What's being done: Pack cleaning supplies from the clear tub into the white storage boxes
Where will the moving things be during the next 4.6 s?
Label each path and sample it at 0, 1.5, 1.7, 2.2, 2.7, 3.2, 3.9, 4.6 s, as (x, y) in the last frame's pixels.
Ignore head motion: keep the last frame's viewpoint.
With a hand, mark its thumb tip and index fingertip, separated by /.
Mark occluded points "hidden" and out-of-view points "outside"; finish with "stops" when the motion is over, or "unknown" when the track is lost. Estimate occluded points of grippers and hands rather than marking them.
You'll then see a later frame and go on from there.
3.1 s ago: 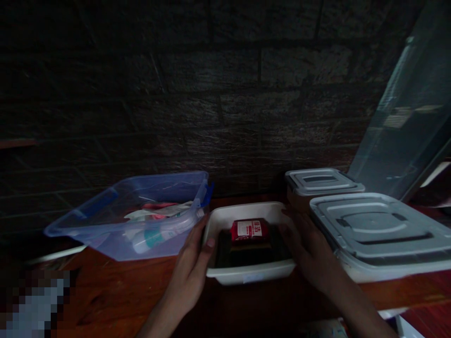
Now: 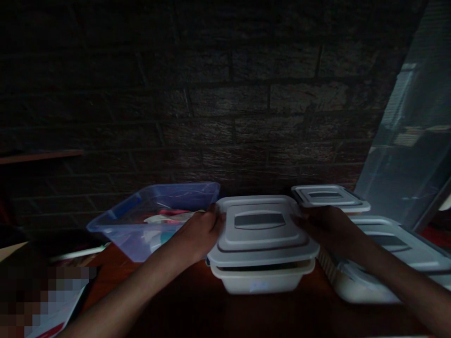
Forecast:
white storage box: (262, 272) (261, 270) (261, 270) (253, 271) stops
grey lid with dark handle: (260, 226) (260, 241) (259, 240) (254, 241) stops
left hand: (225, 214)/(223, 222) (219, 256)/(222, 232) (217, 257)/(222, 233) (211, 251)/(212, 232) (213, 253)/(211, 237) (214, 254)/(211, 236) (215, 251)/(217, 233) (212, 249)/(210, 233)
right hand: (296, 218)/(305, 229) (308, 249)/(291, 239) (313, 252)/(291, 238) (302, 250)/(289, 238) (297, 249)/(289, 242) (296, 251)/(290, 249) (302, 253)/(289, 232) (295, 252)/(289, 233)

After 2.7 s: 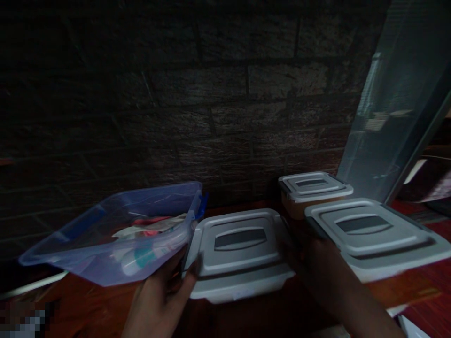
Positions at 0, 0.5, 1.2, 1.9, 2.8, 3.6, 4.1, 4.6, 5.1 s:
white storage box: (242, 275) (244, 275) (244, 274) (243, 273) (244, 281) (284, 230) (389, 160) (407, 185) (400, 209)
grey lid with dark handle: (240, 244) (241, 245) (241, 243) (241, 243) (242, 247) (275, 178) (371, 113) (392, 151) (384, 173)
right hand: (289, 245)/(280, 237) (287, 247)/(282, 244) (294, 247)/(279, 227) (287, 248)/(279, 228) (290, 246)/(280, 239) (377, 173)/(350, 174) outside/(446, 118) outside (447, 175)/(442, 181)

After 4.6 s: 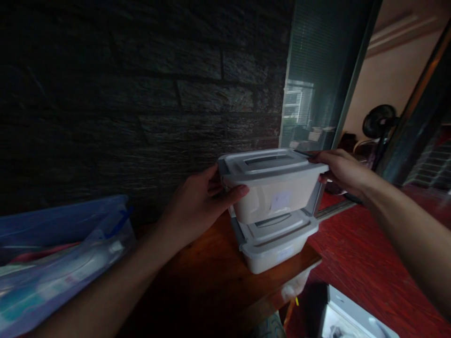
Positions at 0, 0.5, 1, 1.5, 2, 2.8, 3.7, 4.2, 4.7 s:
white storage box: (273, 189) (278, 207) (278, 209) stops
grey lid with dark handle: (271, 163) (275, 179) (274, 182) (274, 183) stops
left hand: (247, 189)/(242, 169) (256, 207)/(250, 185) (253, 214)/(246, 184) (253, 217)/(247, 185) (255, 217)/(249, 187) (256, 267)/(242, 237) (258, 262)/(257, 251) (220, 207)/(223, 214) (226, 196)/(226, 198)
right hand: (311, 157)/(307, 166) (311, 178)/(310, 183) (310, 181)/(309, 184) (310, 181)/(309, 184) (310, 182)/(312, 186) (316, 205)/(306, 210) (309, 215)/(298, 217) (323, 218)/(315, 220) (322, 243)/(321, 260)

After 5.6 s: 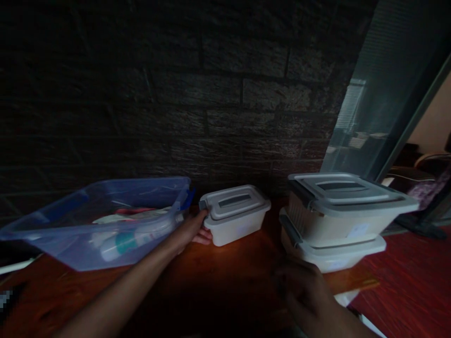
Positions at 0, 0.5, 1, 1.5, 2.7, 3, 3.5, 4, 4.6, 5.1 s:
white storage box: (236, 222) (204, 243) (214, 235) (226, 219) (227, 219) (227, 220) (226, 220) (225, 220) (224, 222) (224, 234)
grey lid with dark handle: (235, 202) (212, 222) (220, 219) (229, 201) (231, 204) (231, 204) (231, 205) (231, 205) (229, 207) (230, 214)
left hand: (211, 210)/(214, 224) (182, 233)/(189, 240) (187, 261)/(190, 242) (204, 230)/(208, 220) (197, 234)/(200, 222) (198, 235)/(200, 223) (197, 235)/(199, 223) (197, 234)/(201, 223) (197, 238)/(198, 225) (193, 246)/(196, 231)
right hand: (282, 287)/(274, 287) (257, 235)/(256, 212) (251, 246)/(251, 224) (257, 220)/(257, 208) (260, 226)/(257, 214) (260, 226)/(258, 214) (259, 226)/(257, 214) (260, 225)/(257, 214) (258, 227)/(255, 216) (261, 239)/(261, 229)

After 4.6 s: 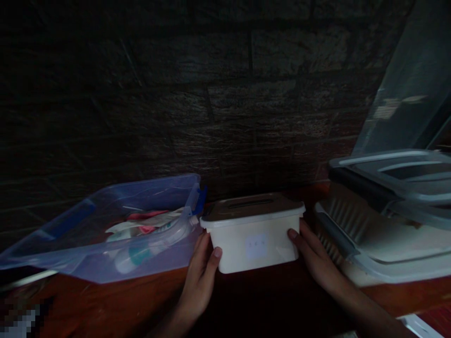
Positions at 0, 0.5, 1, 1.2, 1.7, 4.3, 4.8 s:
white storage box: (254, 239) (255, 249) (255, 262) (255, 265) (254, 273) hidden (249, 320)
grey lid with dark handle: (252, 207) (253, 215) (253, 228) (253, 234) (251, 238) (245, 257) (245, 257)
left hand: (217, 247)/(217, 229) (214, 257)/(215, 237) (207, 272)/(211, 244) (201, 278)/(207, 252) (185, 257)/(202, 245) unknown
right hand: (292, 231)/(283, 215) (296, 245)/(291, 229) (297, 262)/(288, 236) (299, 270)/(289, 241) (316, 238)/(297, 232) (301, 238)/(291, 248) (326, 287)/(324, 249)

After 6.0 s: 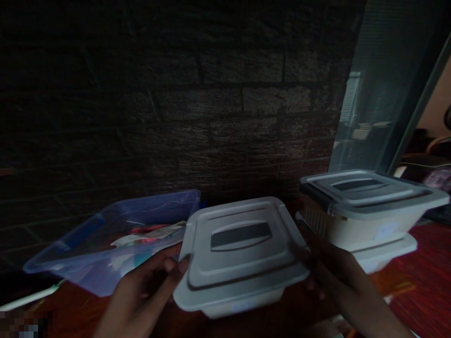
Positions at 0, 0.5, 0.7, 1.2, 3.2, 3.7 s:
white storage box: (243, 300) (243, 300) (243, 300) (243, 300) (243, 300) (240, 268)
grey lid with dark handle: (241, 244) (257, 177) (288, 133) (368, 156) (362, 186) (362, 186)
left hand: (191, 264)/(186, 272) (203, 195)/(194, 191) (240, 156)/(229, 154) (315, 165)/(321, 162) (203, 277)/(213, 242) (204, 312)/(197, 252)
right hand: (301, 251)/(290, 244) (354, 188)/(342, 169) (405, 125)/(373, 141) outside/(442, 140) (318, 277)/(308, 240) (290, 265)/(282, 236)

